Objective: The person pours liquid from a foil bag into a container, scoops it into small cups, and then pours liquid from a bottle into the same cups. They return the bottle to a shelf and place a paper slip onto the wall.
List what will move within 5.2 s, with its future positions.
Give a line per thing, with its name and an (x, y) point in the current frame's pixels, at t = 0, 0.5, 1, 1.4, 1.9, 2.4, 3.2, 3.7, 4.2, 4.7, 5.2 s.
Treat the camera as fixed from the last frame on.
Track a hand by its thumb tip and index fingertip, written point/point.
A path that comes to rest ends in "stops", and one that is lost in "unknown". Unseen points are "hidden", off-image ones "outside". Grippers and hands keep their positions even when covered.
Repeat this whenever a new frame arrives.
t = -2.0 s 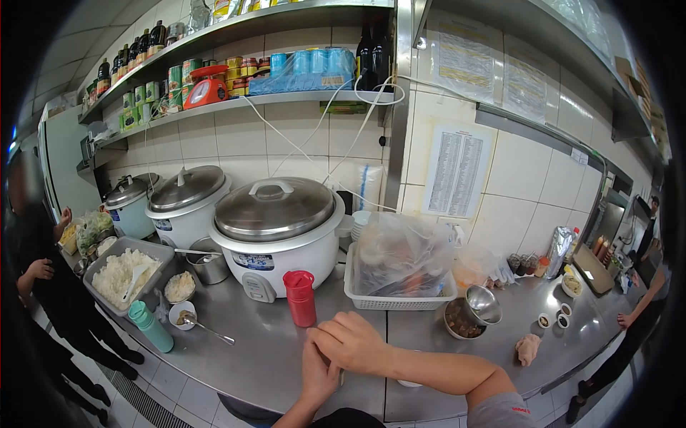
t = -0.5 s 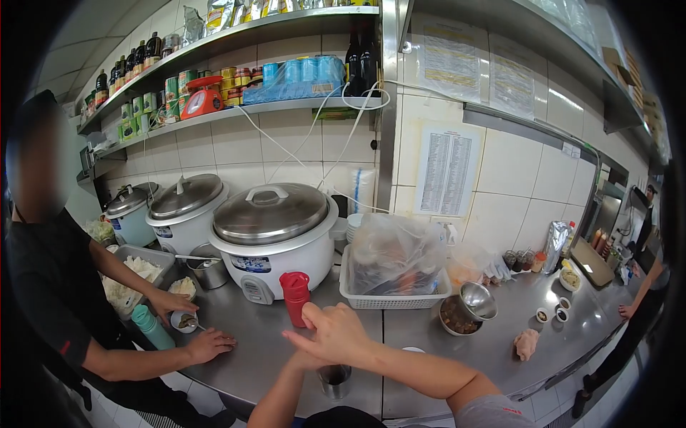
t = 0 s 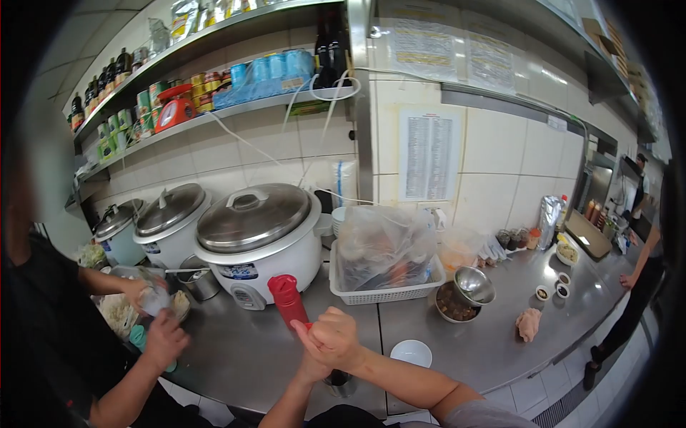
dark sauce bottle with red cap: (339, 377) (343, 368) (357, 372) outside (591, 376) (595, 336) (579, 308) (579, 306) stops
small white cup of sauce with chopped garlic: (542, 293) (542, 293) (542, 293) (542, 293) (542, 293) (542, 293) (554, 296) stops
left hand: (341, 349)/(319, 321) (336, 343)/(331, 342) (342, 351)/(337, 351) outside (617, 360)/(613, 360) (552, 301)/(538, 283) (556, 304)/(549, 289) stops
right hand: (292, 330)/(318, 340) (346, 261)/(360, 271) (490, 372)/(496, 378) (516, 421)/(522, 413) (567, 414)/(573, 378) (589, 355)/(600, 333) (588, 324)/(587, 301) (592, 318)/(588, 295) stops

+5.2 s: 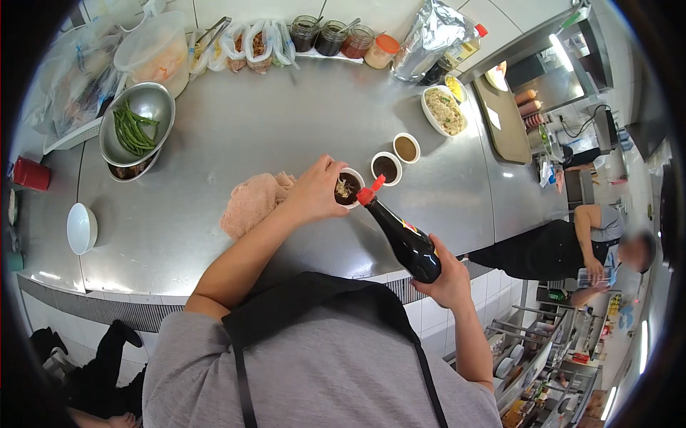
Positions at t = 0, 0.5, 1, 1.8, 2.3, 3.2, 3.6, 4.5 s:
dark sauce bottle with red cap: (404, 238) (403, 242) (437, 240) (499, 213) (516, 220) (530, 195) (542, 189) (542, 188)
small white cup of sauce with chopped garlic: (346, 188) (354, 188) (358, 188) (394, 238) (423, 215) (469, 162) (477, 136) (476, 132)
left hand: (344, 208)/(343, 169) (353, 210)/(352, 168) (355, 210)/(356, 166) (388, 256)/(400, 220) (419, 231)/(424, 198) (469, 175)/(466, 150) (479, 149)/(473, 127) (419, 167)/(408, 135)
right hand: (416, 283)/(434, 235) (407, 287)/(428, 240) (407, 278)/(441, 237) (488, 218)/(513, 213) (538, 201)/(558, 202) (547, 178)/(562, 181) stops

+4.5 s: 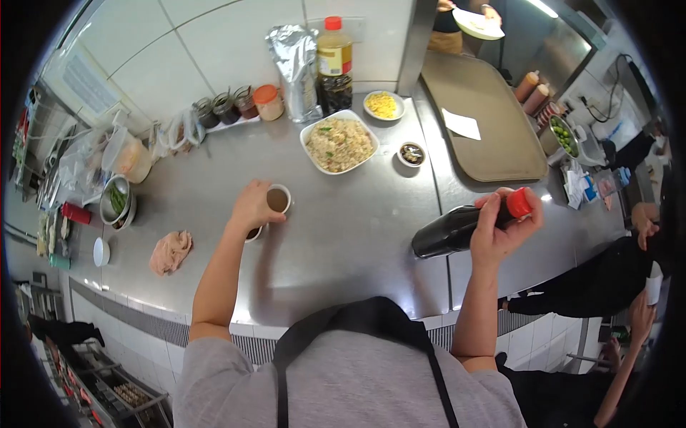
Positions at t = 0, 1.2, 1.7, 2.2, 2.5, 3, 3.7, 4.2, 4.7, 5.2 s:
dark sauce bottle with red cap: (461, 227) (455, 224) (466, 225) (470, 225) (464, 223) (383, 243) (183, 198) (240, 122) (261, 87) (261, 97)
small white cup of brown sauce: (277, 199) (423, 185) stops
small white cup of dark sauce: (253, 232) (253, 232) (320, 219) (392, 175) stops
left hand: (282, 220)/(270, 186) (249, 250)/(217, 211) (326, 239)/(310, 205) (397, 195)/(374, 156) (359, 239)/(346, 204) (294, 304)/(272, 273) (164, 339)/(151, 327) (166, 254)/(159, 243) stops
right hand: (491, 195)/(525, 189) (492, 193)/(527, 186) (490, 195)/(525, 188) (492, 197)/(524, 190) (452, 228)/(491, 192) (349, 282)/(376, 234) (172, 226)/(187, 192) (220, 148)/(252, 121) (240, 125)/(281, 101) (214, 240)/(215, 232)

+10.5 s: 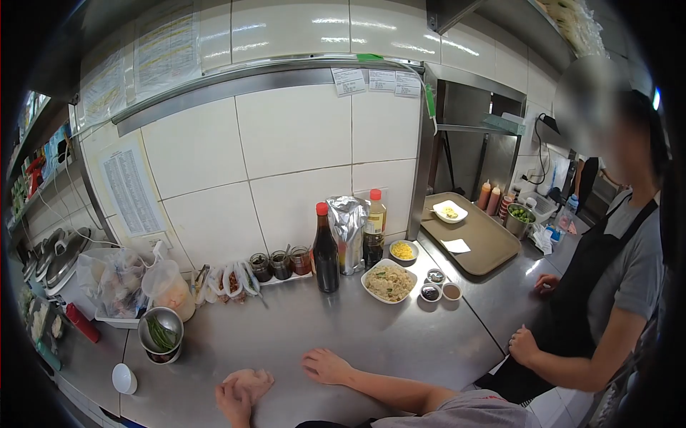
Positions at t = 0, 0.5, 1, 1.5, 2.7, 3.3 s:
pink cloth: (248, 384) (244, 379) (278, 387) (297, 396) (250, 373) hidden
left hand: (242, 390)/(235, 383) (244, 385)/(230, 376) (266, 382)/(267, 375) (286, 389)/(286, 389) (255, 379)/(241, 369) unknown
right hand: (308, 372)/(305, 365) (308, 371)/(305, 365) (288, 407)/(272, 381) (301, 408)/(279, 389) (330, 378)/(334, 377) (334, 348)/(327, 333)

